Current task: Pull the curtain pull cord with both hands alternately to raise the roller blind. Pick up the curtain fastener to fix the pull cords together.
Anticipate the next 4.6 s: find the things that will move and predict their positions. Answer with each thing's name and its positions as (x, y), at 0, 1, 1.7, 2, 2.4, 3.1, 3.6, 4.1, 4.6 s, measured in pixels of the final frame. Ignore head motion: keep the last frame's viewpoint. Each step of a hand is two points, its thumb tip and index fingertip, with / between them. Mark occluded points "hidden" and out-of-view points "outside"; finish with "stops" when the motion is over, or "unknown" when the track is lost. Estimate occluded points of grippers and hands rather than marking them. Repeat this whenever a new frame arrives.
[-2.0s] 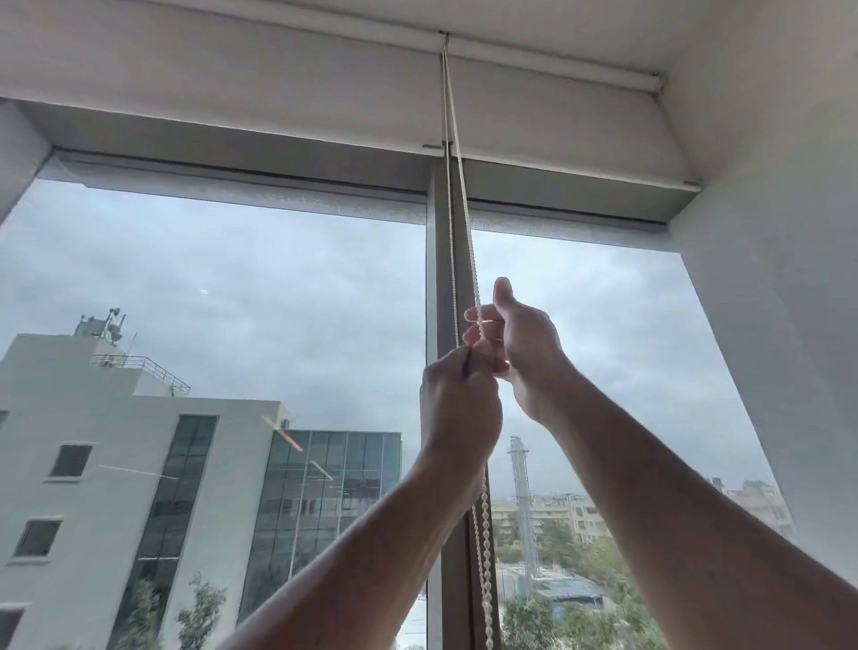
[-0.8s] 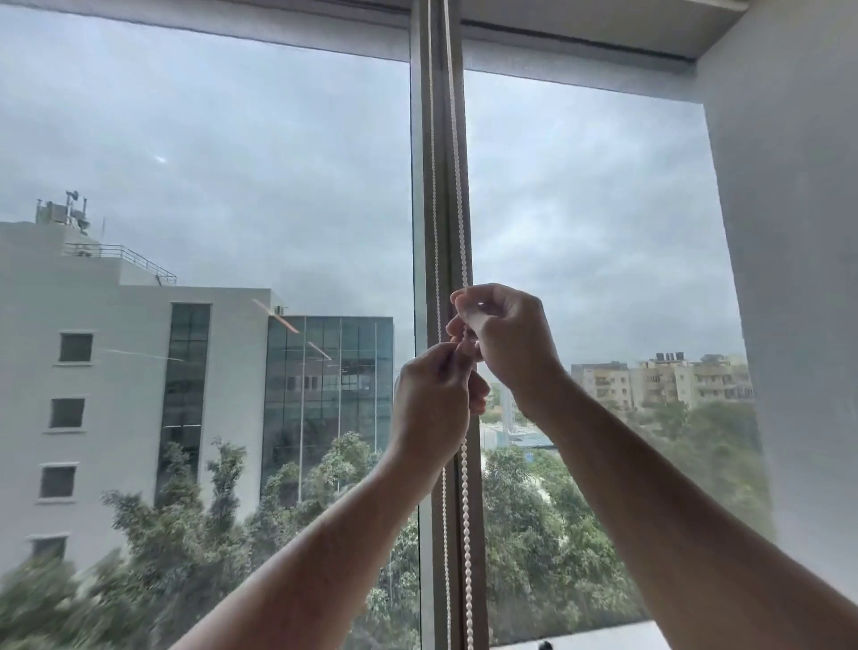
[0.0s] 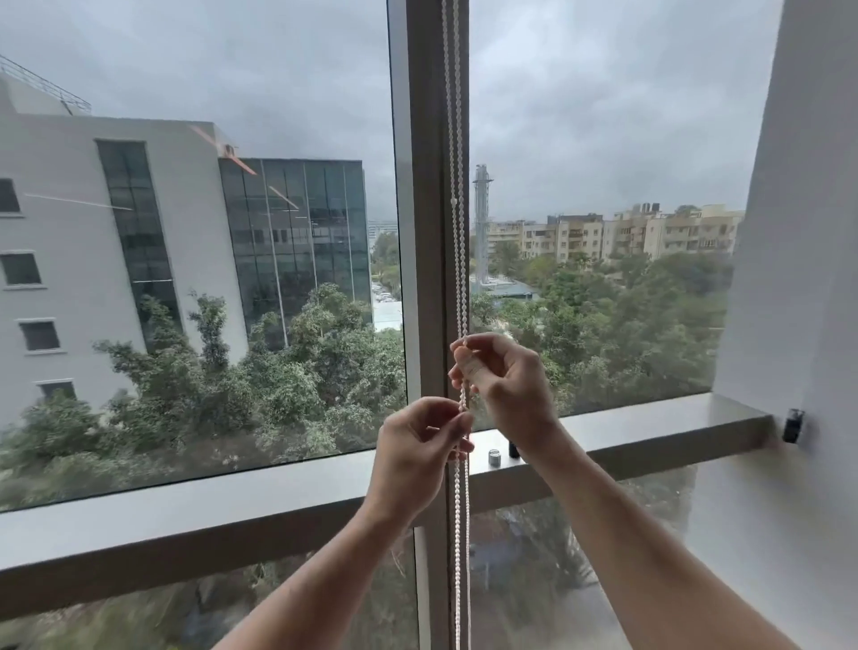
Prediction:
white beaded pull cord: (464, 389) (474, 486) (476, 493) (479, 502) (474, 502) (458, 513) (465, 512) (458, 508) (461, 503)
black cord fastener body: (513, 450) (513, 450) (531, 424) (520, 440) (491, 497) (474, 529) (472, 528) (469, 519) (474, 503)
left hand: (473, 418)/(470, 414) (487, 552)/(486, 550) (496, 550)/(481, 551) (492, 556)/(485, 552) (488, 565)/(488, 541) (480, 564)/(474, 536) (478, 565)/(471, 533) (474, 569)/(466, 529) (479, 562)/(471, 523)
right hand: (457, 352)/(455, 349) (516, 452)/(531, 443) (507, 449)/(514, 446) (499, 479)/(506, 471) (479, 549)/(479, 528) (466, 575)/(465, 552) (457, 574)/(463, 557) (474, 582)/(470, 552) (496, 478)/(506, 469)

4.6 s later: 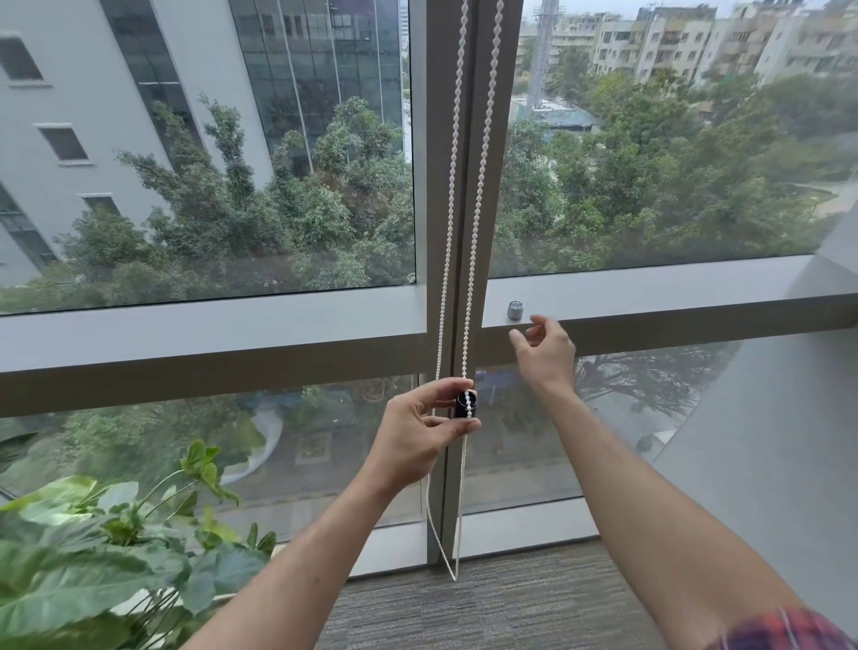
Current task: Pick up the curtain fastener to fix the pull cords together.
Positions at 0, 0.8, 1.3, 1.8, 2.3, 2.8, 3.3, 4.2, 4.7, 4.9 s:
white beaded pull cord: (465, 359) (459, 349) (457, 349) (468, 355) (465, 348) (463, 352) (466, 347) (460, 343) (464, 339) (464, 336)
small gray fastener cap: (515, 311) (506, 327) (487, 384) (489, 394) (478, 395) (474, 392) (472, 389) (469, 382) (465, 378) (465, 374)
left hand: (477, 424)/(473, 383) (471, 419)/(466, 380) (475, 414)/(468, 376) (483, 425)/(481, 385) (483, 424)/(478, 384) (482, 422)/(483, 384) (484, 420)/(490, 383) (482, 407)/(489, 376) (475, 402)/(480, 371) (474, 398)/(480, 370)
right hand: (513, 330)/(528, 321) (490, 327)/(500, 326) (480, 398)/(478, 360) (486, 411)/(484, 384) (488, 401)/(472, 375) (476, 395)/(473, 384) (474, 390)/(466, 375) (473, 380)/(469, 377) (472, 377)/(464, 366) (470, 372)/(462, 361)

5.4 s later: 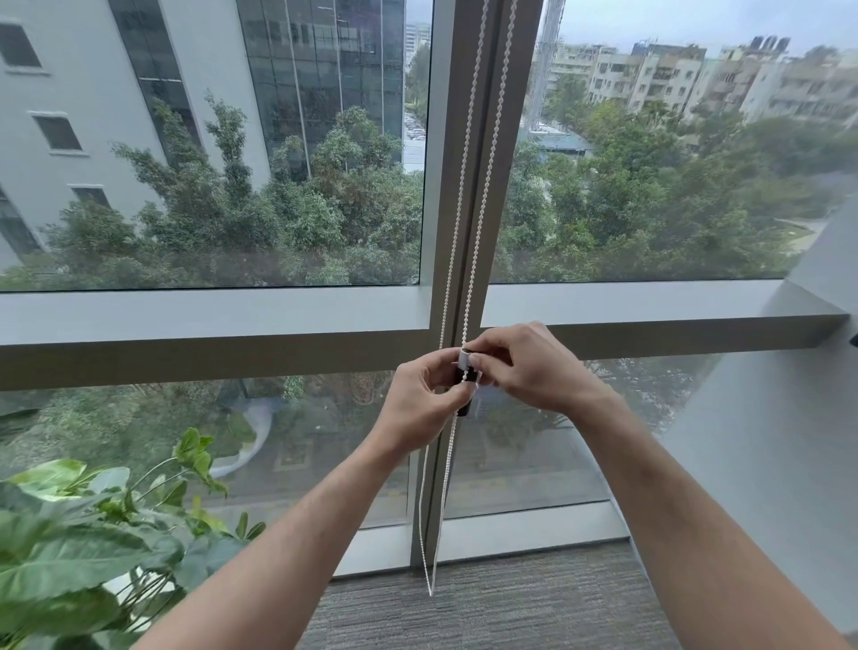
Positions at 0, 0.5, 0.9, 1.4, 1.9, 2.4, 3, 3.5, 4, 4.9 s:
white beaded pull cord: (465, 328) (466, 329) (464, 330) (458, 331) (454, 332) (470, 346) (449, 378) (433, 415) (436, 459) (452, 515)
black cord fastener body: (468, 377) (465, 379) (463, 384) (461, 382) (458, 381) (463, 413) (463, 447) (456, 513) (460, 580) (468, 633)
small gray fastener cap: (465, 360) (465, 367) (463, 371) (462, 369) (457, 370) (458, 383) (443, 443) (434, 506) (444, 570) (460, 625)
left hand: (472, 385)/(484, 359) (475, 388)/(465, 349) (471, 390)/(453, 363) (473, 383)/(446, 368) (470, 386)/(436, 375) (465, 409)/(444, 383) (449, 410)/(450, 416) (433, 456)/(431, 453) (435, 510)/(433, 510) (458, 530)/(458, 526)
right hand: (471, 356)/(465, 356) (472, 365)/(464, 360) (479, 368)/(466, 366) (470, 365)/(465, 360) (459, 368)/(461, 360) (468, 386)/(451, 399) (449, 446)/(444, 441) (433, 511)/(435, 504) (443, 588)/(443, 568) (456, 639)/(462, 625)

